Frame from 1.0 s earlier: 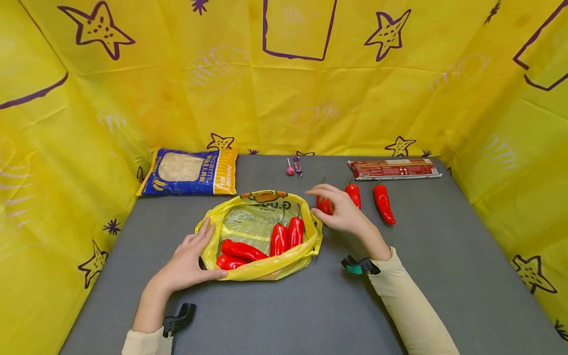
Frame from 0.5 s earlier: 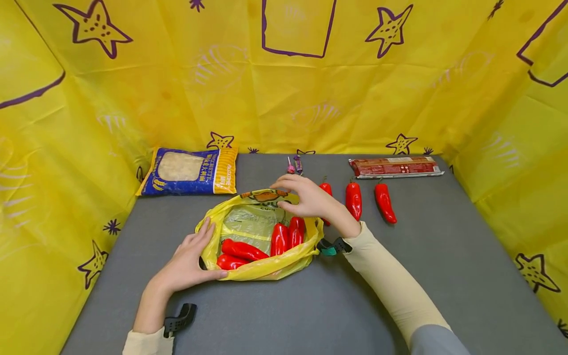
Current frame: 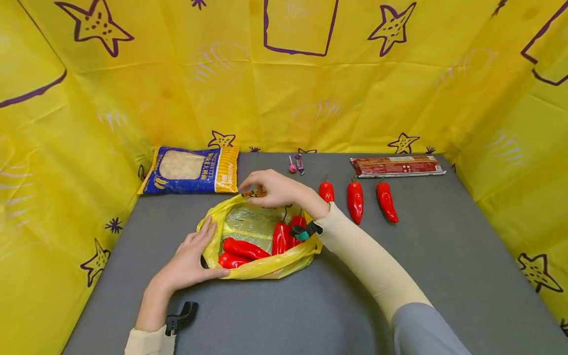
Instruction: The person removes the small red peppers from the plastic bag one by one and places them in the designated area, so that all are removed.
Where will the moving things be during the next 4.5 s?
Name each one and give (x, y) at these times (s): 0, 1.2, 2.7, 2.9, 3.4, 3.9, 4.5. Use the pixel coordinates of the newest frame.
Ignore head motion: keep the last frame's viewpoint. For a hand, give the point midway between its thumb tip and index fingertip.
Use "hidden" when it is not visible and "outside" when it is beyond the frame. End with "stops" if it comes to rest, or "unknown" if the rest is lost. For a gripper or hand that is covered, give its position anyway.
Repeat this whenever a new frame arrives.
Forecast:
small red pepper: (245, 248) (246, 250) (247, 241) (248, 240) (253, 238) (261, 234) (274, 221)
right hand: (239, 196) (224, 248) (225, 240) (227, 240) (231, 238) (244, 232) (262, 218)

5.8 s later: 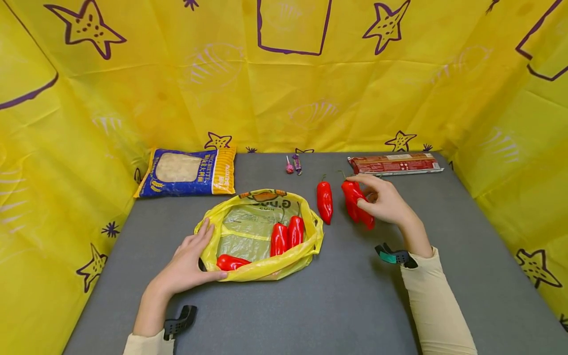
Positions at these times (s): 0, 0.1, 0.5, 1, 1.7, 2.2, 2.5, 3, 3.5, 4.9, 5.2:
small red pepper: (359, 204) (366, 201) (395, 197) (413, 201) stops
right hand: (351, 191) (359, 187) (393, 180) (417, 185) (419, 186) (421, 186) (420, 187) (420, 186) (423, 180) (311, 177) (270, 180)

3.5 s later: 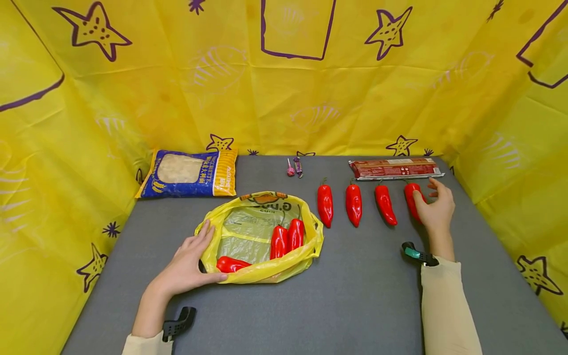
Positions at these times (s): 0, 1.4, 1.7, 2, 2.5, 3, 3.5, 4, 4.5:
right hand: (424, 184) (312, 180) (271, 182) (249, 184) (224, 210) (218, 253) (220, 265) (221, 269) (218, 269)

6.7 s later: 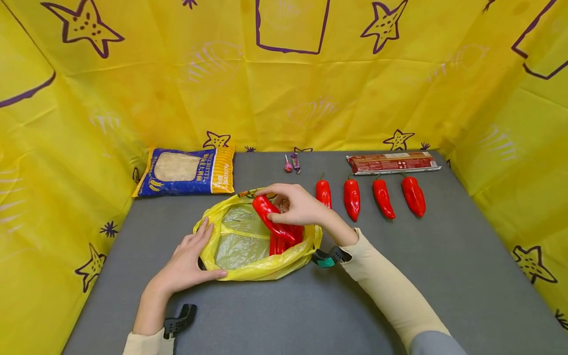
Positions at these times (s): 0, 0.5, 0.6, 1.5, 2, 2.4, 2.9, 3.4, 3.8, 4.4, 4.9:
small red pepper: (274, 220) (317, 211) (328, 214) (339, 233) stops
right hand: (260, 207) (311, 194) (322, 198) (336, 217) (337, 216) (338, 215) (341, 212) (332, 196) (302, 186) (265, 216) (264, 231)

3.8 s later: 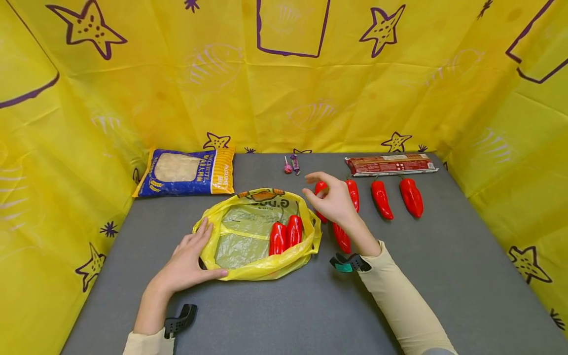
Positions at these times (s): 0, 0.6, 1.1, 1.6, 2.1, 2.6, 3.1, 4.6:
small red pepper: (278, 239) (278, 239) (276, 239) (270, 238) (269, 239) (269, 237) (267, 235) (280, 219)
right hand: (301, 186) (265, 216) (264, 231) (256, 230) (255, 234) (252, 231) (250, 226) (269, 203)

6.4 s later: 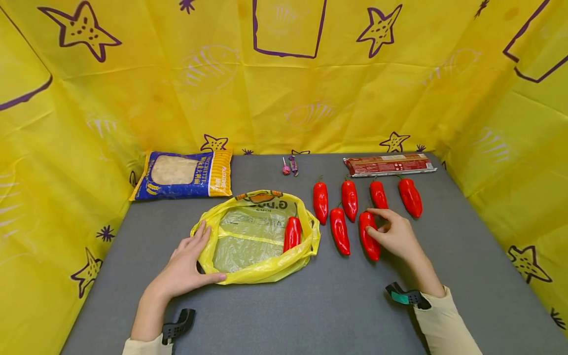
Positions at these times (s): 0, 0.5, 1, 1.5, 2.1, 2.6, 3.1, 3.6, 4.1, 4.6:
small red pepper: (292, 233) (292, 233) (292, 233) (292, 233) (292, 233) (292, 233) (292, 233) (292, 233) (282, 243) (277, 239)
right hand: (366, 220) (367, 217) (368, 216) (369, 213) (356, 199) (298, 195) (268, 198) (277, 217) (276, 228) (268, 226)

